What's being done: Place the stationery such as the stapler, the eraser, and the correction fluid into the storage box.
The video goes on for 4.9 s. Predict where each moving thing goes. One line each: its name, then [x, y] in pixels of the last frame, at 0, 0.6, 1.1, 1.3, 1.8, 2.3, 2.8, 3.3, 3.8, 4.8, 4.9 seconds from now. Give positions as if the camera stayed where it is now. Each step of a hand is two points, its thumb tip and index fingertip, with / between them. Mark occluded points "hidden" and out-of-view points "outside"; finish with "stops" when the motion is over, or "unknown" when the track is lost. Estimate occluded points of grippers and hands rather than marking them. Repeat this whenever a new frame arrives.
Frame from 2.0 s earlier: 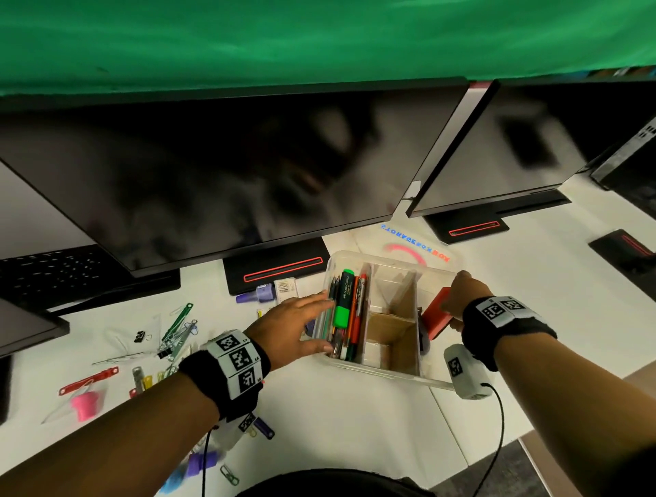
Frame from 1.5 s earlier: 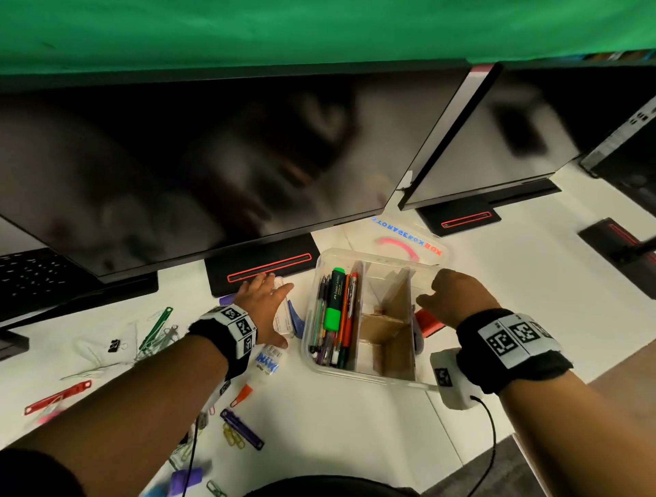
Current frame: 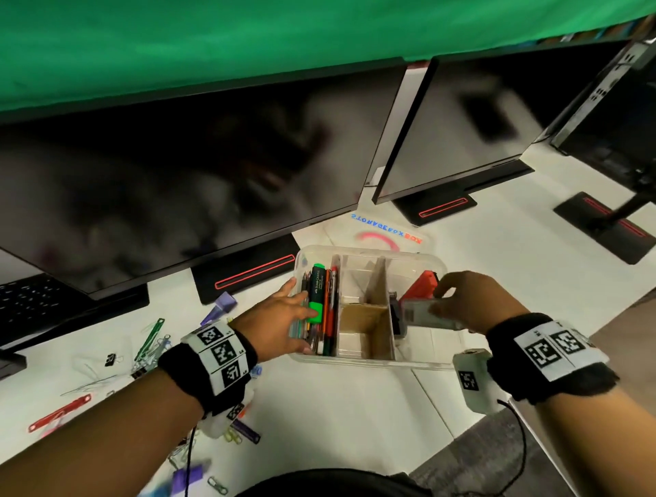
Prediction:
grey-white staple box: [425, 314] [416, 325] [416, 311] stops
eraser in blue and white wrapper: hidden [232, 325] [232, 325] [236, 328] [248, 296] [246, 320] [245, 331] [244, 339] stops
small blue stapler: [282, 317] [282, 317] [282, 317] [282, 317] [282, 317] [282, 317] [283, 322] [259, 311] [308, 299] hidden hidden
left hand: [317, 345]/[323, 304] [313, 354]/[319, 305] [223, 324]/[228, 309] [249, 346]/[245, 314] [260, 311]/[249, 268] [253, 332]/[252, 295] [272, 322]/[284, 303] [254, 317]/[255, 318] [318, 304]/[318, 303] [297, 308]/[292, 281] [297, 308]/[291, 284]
right hand: [435, 305]/[434, 299] [399, 314]/[409, 295] [425, 310]/[424, 290] [443, 318]/[439, 295] [429, 294]/[427, 283] [339, 357]/[345, 343] [343, 364]/[333, 358] [340, 370]/[335, 361] [314, 309]/[313, 294] unknown

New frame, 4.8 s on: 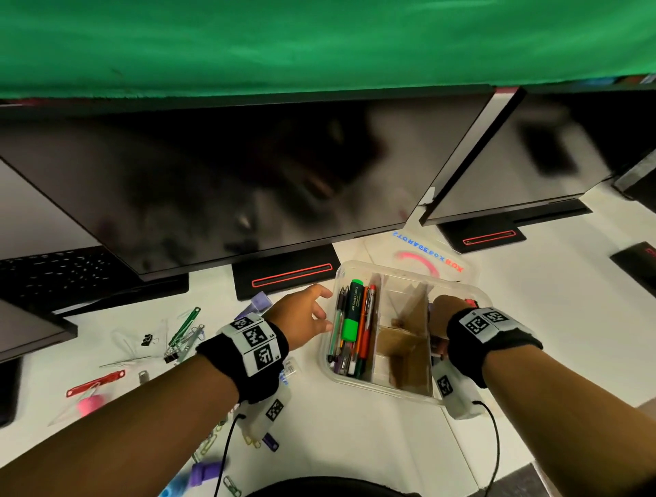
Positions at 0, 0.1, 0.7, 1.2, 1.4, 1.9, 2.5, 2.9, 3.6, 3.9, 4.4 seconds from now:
purple correction fluid bottle: [256, 304] [256, 304] [262, 300] [257, 310] [258, 318] [274, 318] [351, 332] [472, 376] [449, 386] stops
glue bottle with orange cap: [279, 377] [279, 377] [279, 377] [279, 377] [279, 377] [279, 377] [279, 377] [279, 377] [282, 365] [297, 362] [404, 346]
left hand: [336, 322]/[332, 293] [335, 322]/[331, 296] [258, 318]/[257, 288] [251, 317]/[262, 293] [251, 324]/[263, 304] [291, 307]/[275, 312] [339, 297]/[335, 329] [278, 354]/[267, 347] [270, 368]/[265, 358] [288, 339]/[290, 334] [368, 345]/[374, 328]

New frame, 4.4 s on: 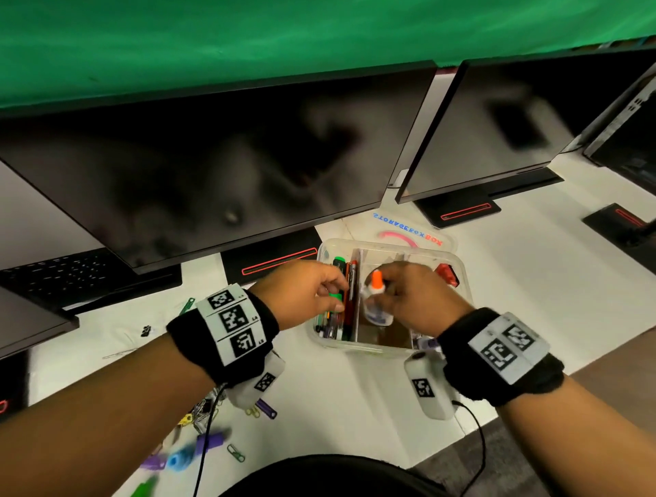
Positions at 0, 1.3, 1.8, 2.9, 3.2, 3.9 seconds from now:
eraser in blue and white wrapper: hidden [270, 322] [270, 303] [423, 292] stops
glue bottle with orange cap: [376, 300] hidden hidden [422, 334] stops
left hand: [345, 304]/[351, 290] [275, 334]/[276, 301] [278, 312]/[274, 284] [336, 344]/[325, 273] [334, 343]/[323, 277] [156, 377]/[176, 356]
right hand: [366, 297]/[364, 290] [414, 332]/[414, 338] [426, 327]/[421, 322] [412, 277]/[425, 272] [424, 289]/[426, 279] [256, 365]/[253, 359]

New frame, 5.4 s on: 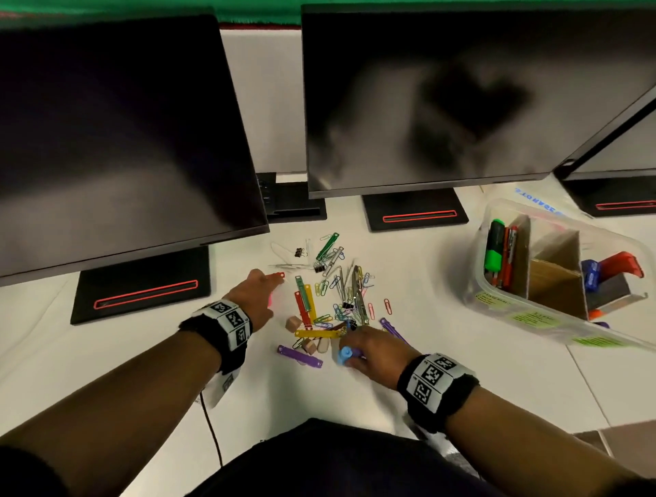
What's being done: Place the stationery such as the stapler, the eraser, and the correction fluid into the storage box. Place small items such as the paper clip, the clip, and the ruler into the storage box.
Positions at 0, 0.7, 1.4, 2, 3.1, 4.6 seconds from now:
clear plastic storage box: [562, 275] [562, 275] [490, 256] [497, 255] stops
pink cap eraser: [271, 299] [312, 265] [402, 263] [470, 277] [473, 284] [473, 284]
green cap eraser: hidden hidden [391, 264] [466, 291] stops
light blue cap eraser: [347, 354] [537, 277] hidden hidden hidden hidden
small beige erasers: [309, 342] [309, 342] [309, 342] [309, 342] [309, 342] [332, 331]
left hand: [272, 311]/[281, 274] [319, 266]/[320, 257] [427, 266]/[425, 254] [489, 279]/[502, 256] [302, 330]/[311, 317] [311, 348]/[298, 342]
right hand: [342, 358]/[338, 348] [537, 286]/[536, 270] [462, 272]/[453, 266] [518, 310]/[510, 304] [355, 338]/[339, 336] [329, 337]/[327, 326]

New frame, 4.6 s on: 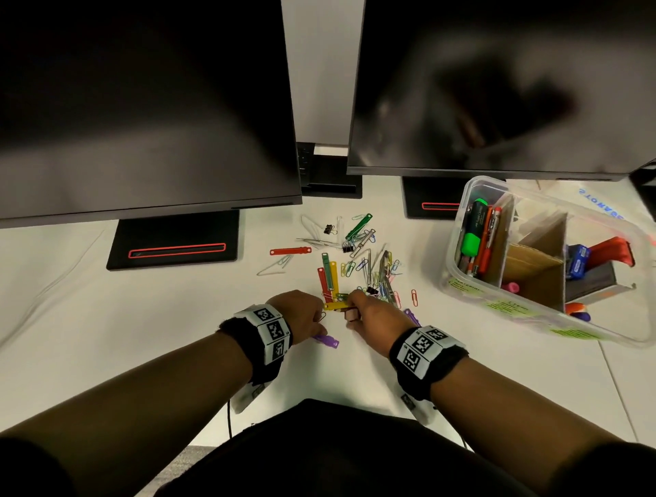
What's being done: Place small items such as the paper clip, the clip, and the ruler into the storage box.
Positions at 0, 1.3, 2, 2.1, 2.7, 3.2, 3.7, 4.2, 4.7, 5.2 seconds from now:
small beige erasers: [352, 314] [542, 272] hidden hidden hidden hidden hidden hidden hidden hidden
purple paper fastener bar: [411, 317] [411, 317] [411, 317] [411, 317] [411, 317] [409, 323] [401, 307] [390, 278] [401, 249] [379, 241]
purple paper fastener bar: [326, 339] [326, 339] [326, 339] [326, 339] [326, 339] [334, 334] [344, 291] [340, 276] [336, 260] [320, 234]
yellow paper fastener bar: [337, 305] [337, 305] [337, 305] [337, 305] [337, 305] [337, 305] [348, 308] [357, 296] [330, 260] [313, 237]
bunch of silver metal fastener strips: [385, 275] [385, 275] [385, 275] [385, 275] [385, 275] [385, 275] [385, 275] [384, 268] [387, 256] [369, 266]
left hand: [329, 328]/[316, 319] [398, 283]/[404, 275] [517, 282]/[561, 260] [521, 280]/[559, 258] [373, 283]/[387, 274] [331, 336]/[334, 324] [340, 298]/[343, 285] [355, 306]/[350, 293] [333, 261]/[340, 269] [310, 237]/[320, 236]
right hand: [349, 319]/[347, 308] [536, 275]/[536, 260] [570, 304]/[553, 299] [570, 303]/[553, 299] [518, 284]/[505, 286] [416, 328]/[419, 326] [417, 314]/[406, 291] [383, 289]/[394, 291] [388, 260]/[395, 255] [371, 247]/[383, 250]

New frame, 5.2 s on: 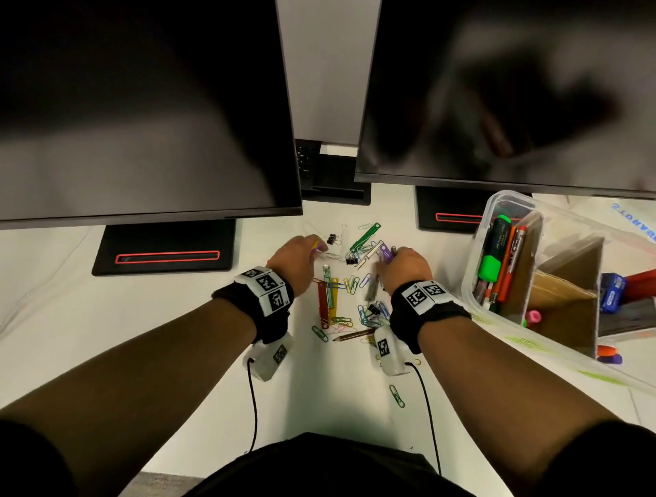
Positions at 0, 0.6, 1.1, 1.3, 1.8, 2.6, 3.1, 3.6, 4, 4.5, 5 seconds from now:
purple paper fastener bar: [386, 253] [405, 253] [424, 249] [474, 246] hidden hidden hidden hidden hidden hidden hidden
purple paper fastener bar: [322, 246] [332, 236] [342, 227] hidden hidden hidden hidden hidden hidden hidden hidden
yellow paper fastener bar: [315, 247] [329, 253] [343, 228] [373, 230] [609, 247] hidden hidden hidden hidden hidden hidden
bunch of silver metal fastener strips: [374, 282] [381, 265] [395, 255] [434, 249] [591, 264] hidden hidden hidden hidden hidden hidden
silver metal fastener bar: hidden hidden hidden hidden hidden hidden [305, 336] [293, 337] [284, 338] [285, 331] [294, 307]
bunch of red, yellow and green fastener bars: [328, 299] [328, 299] [328, 299] [328, 299] [328, 299] [328, 299] [328, 299] [328, 299] [328, 301] [340, 296] [347, 303]
left hand: [310, 249]/[322, 247] [331, 252]/[327, 247] [348, 231]/[346, 242] [375, 232]/[380, 247] [581, 252]/[588, 276] [506, 236]/[515, 238] [326, 297]/[331, 287] [298, 335]/[298, 313] [293, 352]/[293, 313] [278, 334]/[280, 321] [286, 305]/[290, 307]
right hand: [378, 261]/[390, 265] [388, 251]/[388, 265] [397, 251]/[389, 245] [437, 250]/[431, 244] [597, 264]/[583, 263] [573, 268]/[572, 273] [397, 311]/[383, 311] [358, 320]/[354, 321] [316, 286]/[339, 270] [340, 284]/[343, 282] [377, 277]/[374, 285]

